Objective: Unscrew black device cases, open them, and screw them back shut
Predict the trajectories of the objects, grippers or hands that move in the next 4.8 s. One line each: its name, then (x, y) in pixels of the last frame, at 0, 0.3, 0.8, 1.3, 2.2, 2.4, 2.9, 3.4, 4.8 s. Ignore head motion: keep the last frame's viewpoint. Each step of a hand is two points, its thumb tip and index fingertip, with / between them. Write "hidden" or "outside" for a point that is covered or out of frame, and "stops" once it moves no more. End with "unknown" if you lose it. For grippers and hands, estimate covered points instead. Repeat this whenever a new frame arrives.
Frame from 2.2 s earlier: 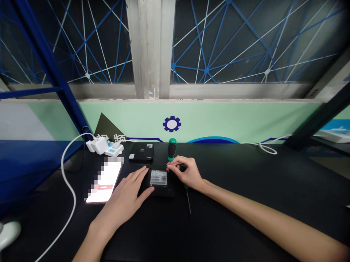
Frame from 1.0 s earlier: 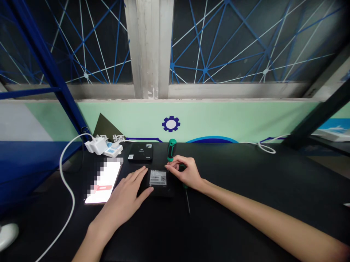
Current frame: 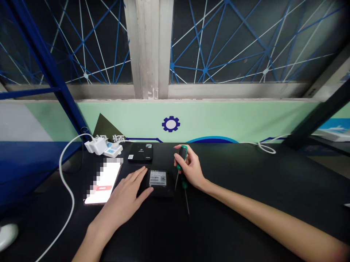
green and black screwdriver: (180, 162) (179, 166) (178, 182) (178, 187) (184, 203) stops
black device case: (158, 182) (158, 182) (158, 182) (158, 182) (158, 182) (158, 182) (158, 181) (157, 171) (154, 180)
right hand: (175, 154)/(175, 150) (173, 158)/(174, 151) (172, 165)/(171, 166) (175, 167)/(175, 170) (178, 175)/(173, 167) (178, 172)/(173, 167) (168, 199)/(164, 167) (165, 178)/(166, 159) (168, 204)/(162, 192)

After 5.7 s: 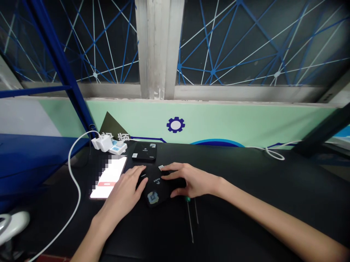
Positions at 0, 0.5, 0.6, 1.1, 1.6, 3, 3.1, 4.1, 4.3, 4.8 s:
black device case: (156, 184) (157, 185) (157, 185) (158, 179) (162, 177) (173, 155) stops
black device case: (144, 151) (144, 151) (144, 151) (144, 151) (144, 151) (144, 151) (145, 151) (146, 161) (147, 165) (147, 170)
left hand: (146, 177)/(147, 167) (145, 176)/(146, 166) (144, 176)/(145, 165) (143, 176)/(142, 176) (142, 176)/(145, 176) (150, 172)/(154, 165) (150, 169)/(153, 157) (149, 179)/(154, 166) (149, 182)/(155, 172) (148, 182)/(153, 168)
right hand: (172, 200)/(161, 179) (170, 204)/(161, 179) (171, 207)/(160, 178) (175, 187)/(165, 179) (164, 198)/(163, 173) (170, 168)/(174, 160) (171, 167)/(173, 159) (176, 170)/(171, 159) stops

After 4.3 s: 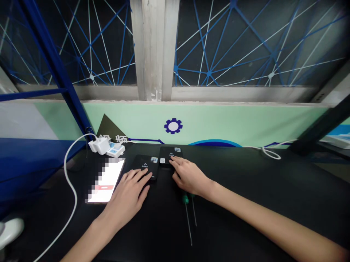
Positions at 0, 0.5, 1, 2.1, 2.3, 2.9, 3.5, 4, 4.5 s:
black device case: (144, 167) (145, 172) (147, 179) (148, 179) (148, 179) (150, 179) (151, 176) (153, 172) (152, 176)
left hand: (147, 185)/(153, 174) (145, 184)/(151, 171) (147, 191)/(153, 179) (124, 173)/(126, 172) (136, 176)/(137, 167) (134, 177)/(138, 167) (132, 169)/(138, 162) (134, 170)/(137, 163) (133, 170)/(138, 169)
right hand: (175, 172)/(170, 160) (175, 172)/(169, 160) (172, 170)/(166, 163) (158, 197)/(159, 167) (159, 197)/(159, 168) (160, 197)/(160, 165) (163, 177)/(159, 161) (167, 177)/(162, 164) (167, 185)/(163, 178)

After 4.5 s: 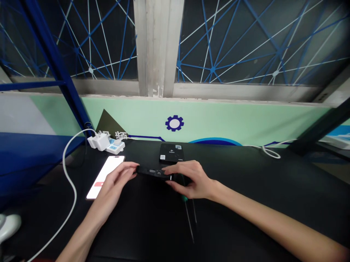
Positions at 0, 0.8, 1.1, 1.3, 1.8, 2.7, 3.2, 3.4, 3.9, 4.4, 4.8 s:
green and black screwdriver: (185, 199) (185, 199) (185, 199) (185, 199) (185, 199) (185, 199) (185, 199) (185, 199) (185, 199) (183, 195) (179, 187)
black device case: (154, 173) (153, 182) stops
left hand: (134, 166)/(139, 165) (135, 171)/(139, 172) (136, 171)/(142, 173) (137, 170)/(142, 175) (136, 170)/(139, 174) (135, 174)/(132, 172) (137, 177)/(130, 169) (137, 177)/(130, 171) (139, 173)/(139, 171) (147, 185)/(143, 167) (149, 184)/(144, 166)
right hand: (169, 182)/(165, 176) (165, 206)/(160, 191) (164, 209)/(159, 193) (166, 206)/(162, 192) (178, 176)/(177, 180) (182, 168)/(187, 168) (178, 170)/(186, 168) (178, 168)/(186, 169) (180, 166)/(186, 169) (183, 203)/(176, 174) (182, 189)/(174, 168)

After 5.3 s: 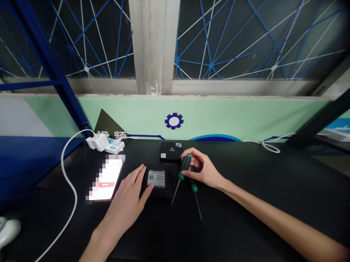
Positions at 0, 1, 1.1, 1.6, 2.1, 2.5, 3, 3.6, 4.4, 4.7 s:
green and black screwdriver: (183, 172) (190, 153) (186, 152) (177, 152) (175, 151) stops
right hand: (181, 174)/(183, 158) (188, 154)/(192, 141) (184, 155)/(187, 142) (169, 161)/(171, 157) (168, 162)/(173, 166) (170, 160)/(170, 165) (171, 159)/(176, 162) (169, 159)/(171, 163) (170, 158)/(176, 164) (171, 158)/(172, 165)

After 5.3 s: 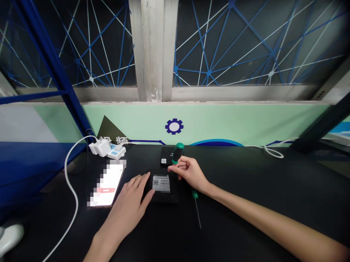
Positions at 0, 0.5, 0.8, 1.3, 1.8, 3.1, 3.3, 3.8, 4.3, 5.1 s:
right hand: (168, 168)/(178, 170) (169, 166)/(176, 169) (170, 165)/(176, 170) (169, 166)/(171, 169) (170, 166)/(175, 170) (171, 165)/(174, 169) (171, 164)/(172, 169) (170, 166)/(175, 170) (171, 165)/(171, 170) (169, 167)/(176, 170)

